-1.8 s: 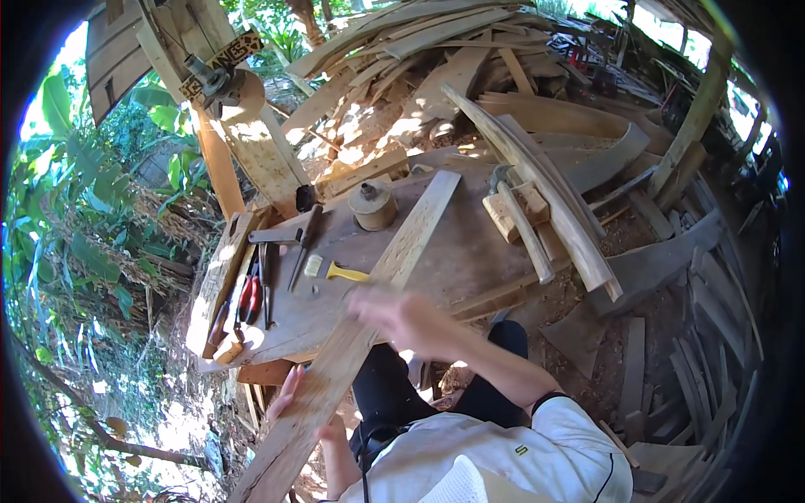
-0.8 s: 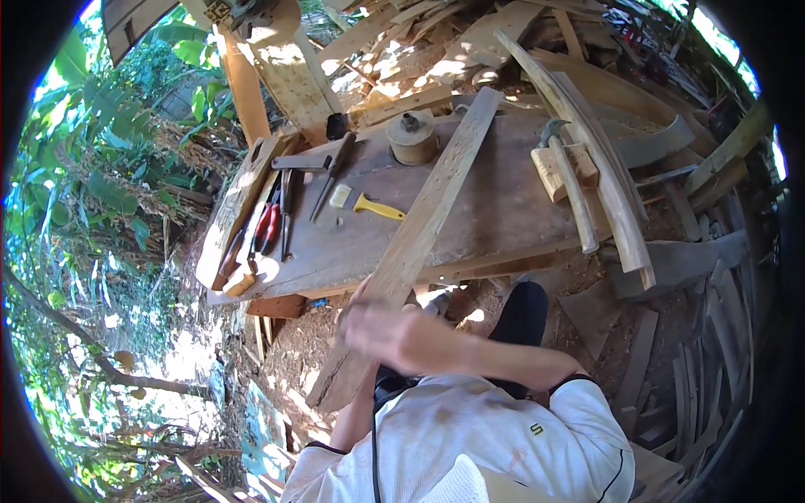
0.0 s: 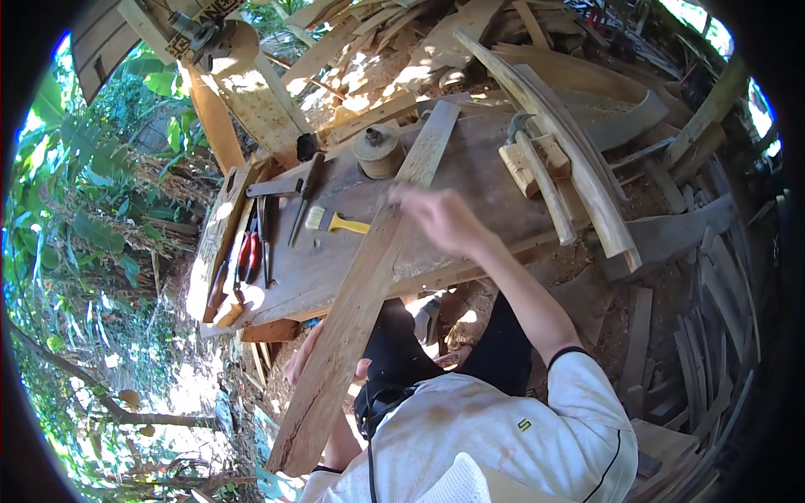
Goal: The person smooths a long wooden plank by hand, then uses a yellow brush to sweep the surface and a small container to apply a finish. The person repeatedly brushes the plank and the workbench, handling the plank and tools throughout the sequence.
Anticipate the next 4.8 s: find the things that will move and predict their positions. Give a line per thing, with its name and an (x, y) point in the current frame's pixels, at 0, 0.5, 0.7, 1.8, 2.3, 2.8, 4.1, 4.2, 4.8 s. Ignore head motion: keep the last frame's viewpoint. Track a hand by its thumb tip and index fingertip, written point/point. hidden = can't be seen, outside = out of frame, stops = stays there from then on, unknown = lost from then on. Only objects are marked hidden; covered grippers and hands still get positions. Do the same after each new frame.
long wooden plank: (366, 284) (353, 258) (342, 256) (328, 294) (317, 299) (313, 304) (373, 255) (375, 256) (366, 256)
round sanding disc: (400, 194) (376, 221) (366, 241) (397, 217) (405, 192) (398, 195) (333, 326) (318, 361) (296, 388)
left hand: (367, 353)/(317, 322) (285, 376)/(270, 326) (245, 376)/(243, 320) (224, 445)/(206, 399) (197, 447)/(186, 404) (200, 453)/(189, 411) (381, 311)/(328, 286) (382, 308)/(332, 283) (376, 301)/(326, 278)
right hand: (403, 211)/(395, 200) (377, 245)/(366, 227) (365, 269)/(356, 252) (402, 241)/(388, 226) (415, 199)/(406, 192) (406, 194)/(400, 191) (352, 357)/(327, 345) (342, 380)/(316, 369) (321, 416)/(286, 408)

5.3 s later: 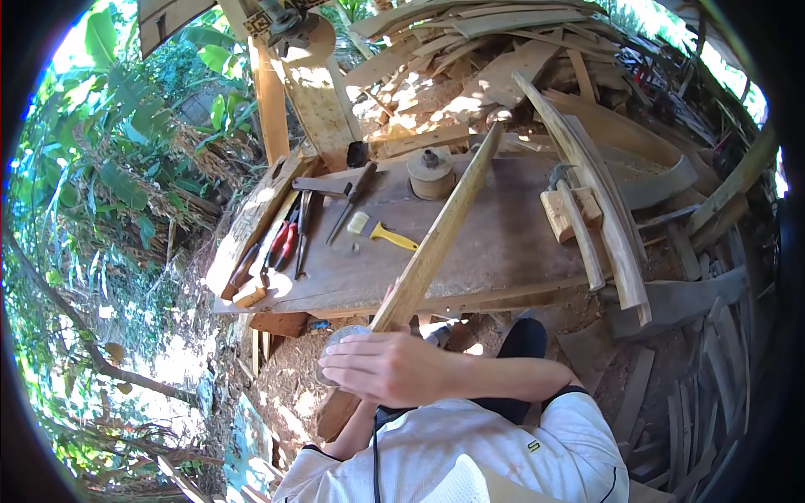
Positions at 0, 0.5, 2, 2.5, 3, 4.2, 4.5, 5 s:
long wooden plank: (418, 274) (425, 278) (331, 320) (351, 322) (373, 287) (386, 280) (399, 272) (401, 285)
round sanding disc: (346, 353) (438, 230) (445, 207) (356, 284) (323, 334) (422, 227) (314, 347) (285, 400)
left hand: (407, 321)/(387, 298) (405, 336)/(402, 323) (206, 434)/(188, 401) (254, 414)/(231, 391) (323, 363)/(299, 349) (347, 344)/(330, 330) (342, 354)/(331, 339) (358, 349)/(355, 343)
right hand: (353, 385)/(336, 370) (420, 279)/(410, 264) (459, 210)/(446, 203) (367, 309)/(349, 290) (351, 365)/(320, 346) (412, 245)/(413, 230) (335, 360)/(314, 339) (309, 412)/(290, 398)

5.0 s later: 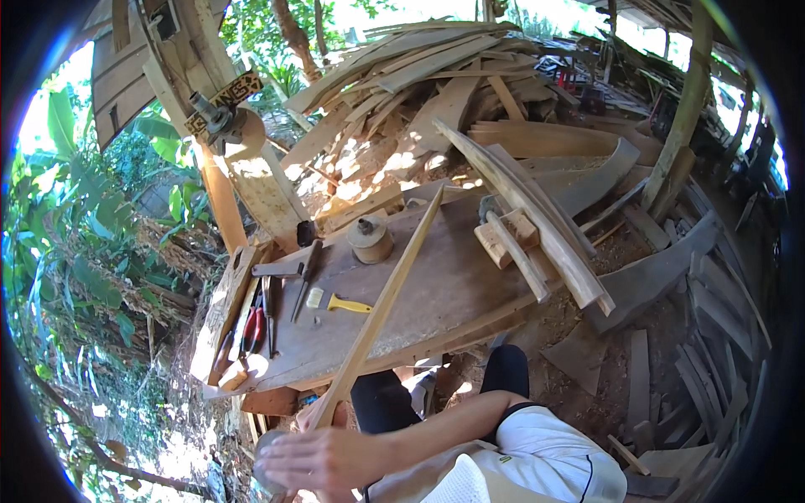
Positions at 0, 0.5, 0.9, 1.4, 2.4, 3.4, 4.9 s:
long wooden plank: (362, 345) (354, 351) (315, 387) (329, 382) (343, 355) (316, 352) (371, 343)
round sanding disc: (277, 459) (300, 405) (349, 315) (405, 266) (413, 269) (343, 306) (424, 259)
left hand: (337, 408)/(333, 403) (330, 414)/(322, 400) (270, 455)/(257, 443) (274, 465)/(264, 458) (230, 424)/(211, 419) (248, 422)/(231, 420) (316, 413)/(321, 409)
right hand: (300, 467)/(280, 456) (322, 423)/(300, 404) (358, 330)/(348, 318) (416, 268)/(410, 260) (422, 271)/(414, 264) (360, 315)/(347, 300) (416, 280)/(415, 276)

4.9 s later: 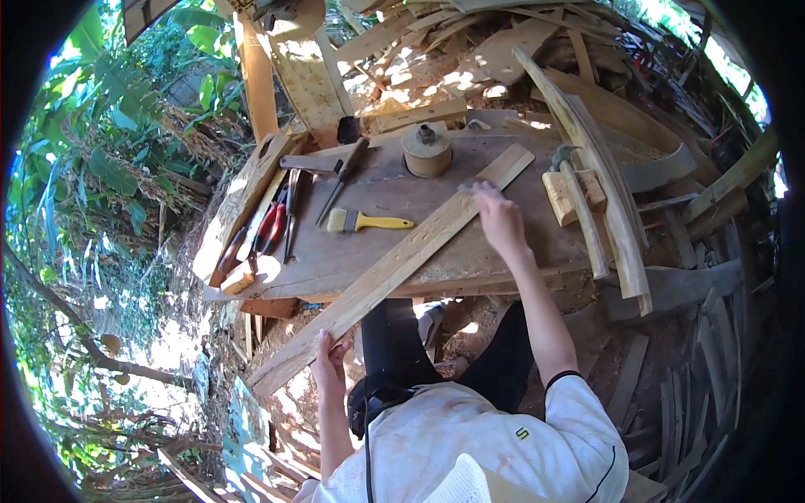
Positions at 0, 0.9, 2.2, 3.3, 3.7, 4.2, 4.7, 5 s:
long wooden plank: (396, 265) (398, 261) (384, 266) (402, 248) (404, 240) stops
round sanding disc: (478, 189) (305, 337) (503, 165) (456, 201) (497, 197) stops
left hand: (321, 333)/(326, 328) (323, 347)/(327, 335) (284, 353)/(285, 347) (316, 328)/(326, 325) (355, 319)/(369, 322) (377, 225)/(370, 209) (383, 231)/(362, 210) (383, 227)/(369, 209)
right hand: (465, 209)/(463, 204) (311, 358)/(300, 347) (487, 176)/(488, 178) (441, 236)/(433, 225) (497, 208)/(510, 182) (495, 214)/(501, 200) stops

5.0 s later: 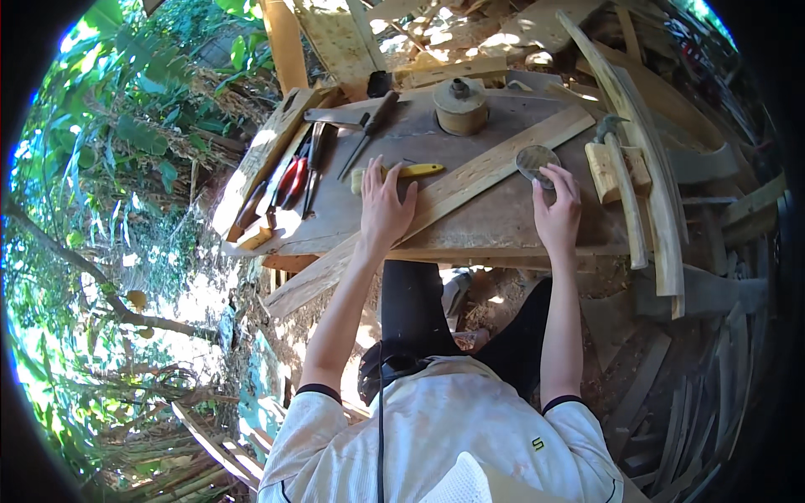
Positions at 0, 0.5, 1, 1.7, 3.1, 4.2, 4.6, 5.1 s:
long wooden plank: (431, 204) (431, 204) (431, 204) (439, 186) (412, 208) (399, 230) (397, 228) (389, 235)
round sanding disc: (537, 163) (540, 164) (549, 181) stops
yellow-handled paintbrush: (396, 174) (407, 159) (470, 237) (573, 194) (524, 204) (412, 259) (383, 244) (270, 288)
left hand: (413, 184)/(399, 163) (409, 170)/(408, 160) (441, 269)/(439, 260) (310, 255)/(332, 252) (271, 284)/(285, 271) (269, 300)/(289, 278) (287, 296)/(300, 281) (306, 302)/(304, 284)
right hand: (539, 183)/(545, 171) (530, 184)/(537, 170) (511, 234)/(500, 217) (586, 217)/(586, 204) (529, 239)/(532, 217) (435, 274)/(425, 255) (382, 278)/(377, 260) (277, 313)/(278, 297)

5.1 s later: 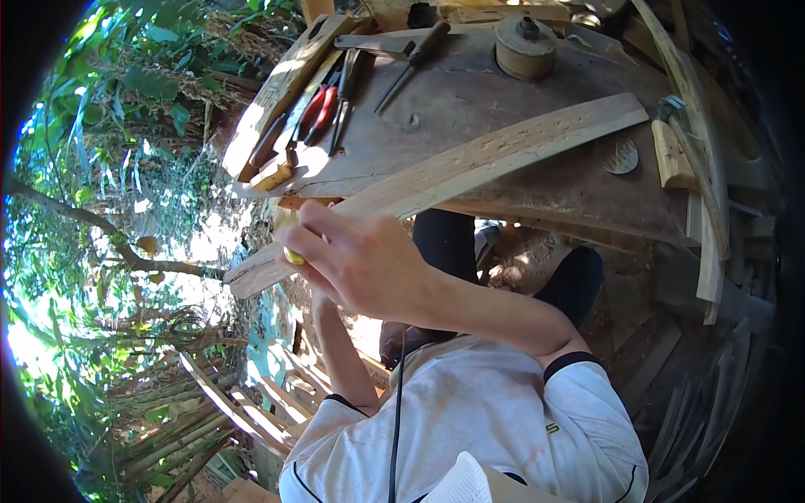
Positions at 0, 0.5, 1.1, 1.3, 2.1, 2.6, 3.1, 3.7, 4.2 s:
long wooden plank: (433, 180) (456, 161) (461, 153) (456, 154) (446, 166) (433, 164) (427, 165) (425, 158) (411, 163)
yellow-handled paintbrush: (292, 239) (251, 337) hidden hidden (592, 126) (612, 114) (627, 107) (523, 163) (607, 114)
left hand: (330, 251)/(328, 228) (344, 233)/(337, 215) (355, 212)/(343, 195) (351, 216)/(337, 199) (312, 247)/(327, 230) (282, 246)/(299, 231) (274, 252)/(293, 236) (285, 247)/(304, 231) (260, 264)/(278, 234)
right hand: (299, 270)/(302, 251) (262, 330)/(258, 318) (245, 317)/(236, 311) (245, 334)/(236, 328) (626, 122)/(608, 124) (629, 121)/(622, 113) (627, 119)/(623, 112) (554, 160)/(549, 139) (609, 154)/(612, 132)

